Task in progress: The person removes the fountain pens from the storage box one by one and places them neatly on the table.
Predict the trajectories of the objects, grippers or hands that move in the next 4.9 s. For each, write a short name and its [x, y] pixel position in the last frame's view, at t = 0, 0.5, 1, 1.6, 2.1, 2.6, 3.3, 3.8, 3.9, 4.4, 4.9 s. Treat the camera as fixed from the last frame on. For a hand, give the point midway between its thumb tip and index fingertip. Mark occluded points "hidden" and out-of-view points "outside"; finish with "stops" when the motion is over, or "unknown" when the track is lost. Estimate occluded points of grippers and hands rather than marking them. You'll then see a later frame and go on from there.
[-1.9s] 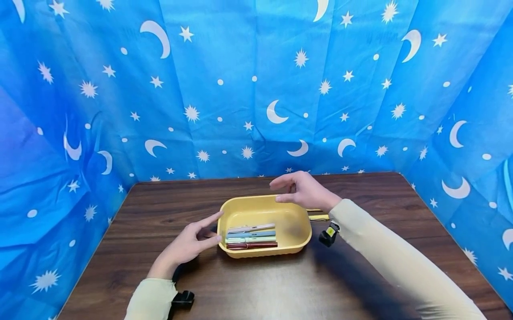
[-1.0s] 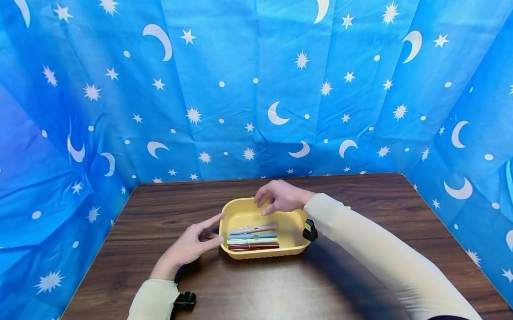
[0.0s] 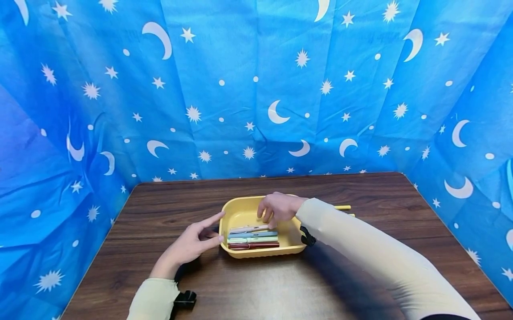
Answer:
pale pink fountain pen: [252, 228] [252, 228] [253, 228] [254, 228] [254, 226] [253, 224] [257, 218] [265, 213] [268, 213] [282, 205] [293, 205]
right hand: [252, 221] [255, 224] [255, 223] [256, 225] [254, 224] [250, 223] [256, 216] [265, 213] [267, 212] [281, 206] [292, 206]

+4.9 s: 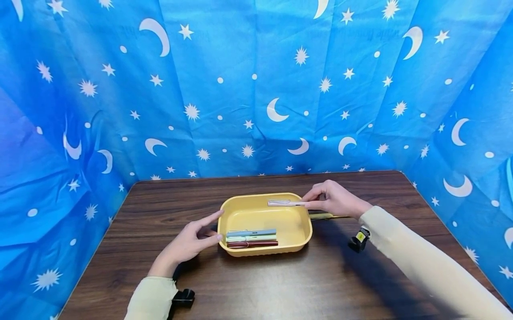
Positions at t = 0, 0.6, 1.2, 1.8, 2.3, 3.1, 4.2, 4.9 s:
pale pink fountain pen: [292, 204] [319, 203] [334, 216] [336, 226] stops
right hand: [291, 205] [318, 205] [331, 218] [332, 226] stops

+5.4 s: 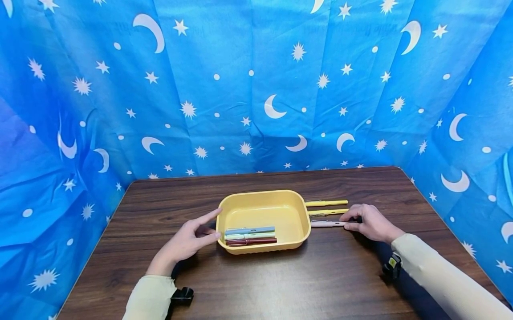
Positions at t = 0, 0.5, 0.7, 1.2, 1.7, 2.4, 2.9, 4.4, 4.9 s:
right hand: [329, 222] [329, 222] [330, 221] [331, 213] [321, 205] [296, 192] [272, 190] [246, 224] [249, 223]

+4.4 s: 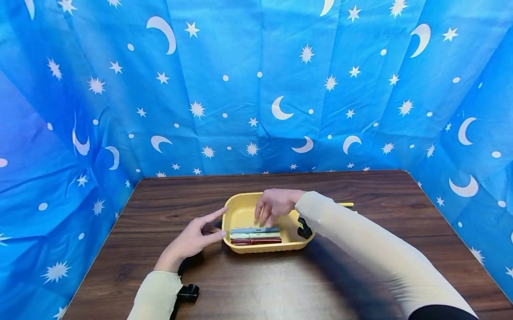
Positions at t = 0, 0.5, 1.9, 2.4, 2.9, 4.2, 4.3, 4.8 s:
light blue fountain pen: [256, 230] [256, 230] [255, 230] [253, 228] [252, 226] [254, 223] [255, 221] [264, 213]
right hand: [251, 223] [255, 223] [261, 227] [254, 225] [250, 222] [248, 218] [249, 217] [257, 210]

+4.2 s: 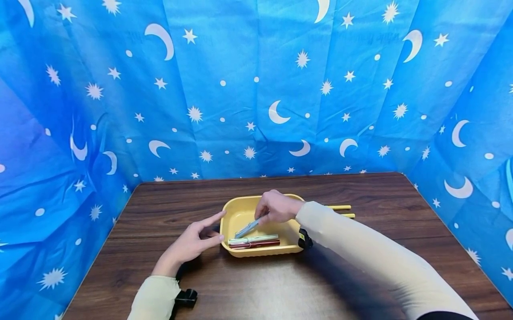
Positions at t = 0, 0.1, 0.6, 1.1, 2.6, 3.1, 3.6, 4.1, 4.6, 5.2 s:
light blue fountain pen: [252, 226] [253, 224] [262, 216] [272, 210] [330, 211] [340, 221] [341, 233] [340, 241] stops
right hand: [246, 221] [247, 220] [254, 213] [267, 209] [323, 210] [334, 220] [333, 231] [331, 238] stops

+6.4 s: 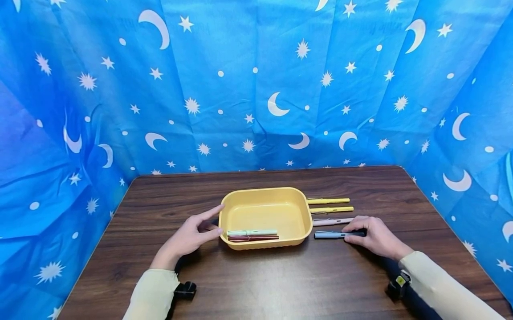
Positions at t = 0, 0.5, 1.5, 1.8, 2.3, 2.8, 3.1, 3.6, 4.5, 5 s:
light blue fountain pen: [338, 235] [340, 235] [340, 235] [326, 241] stops
right hand: [329, 233] [332, 234] [332, 231] [335, 221] [323, 204] [293, 194] [275, 191] [252, 198] [250, 219] [249, 226]

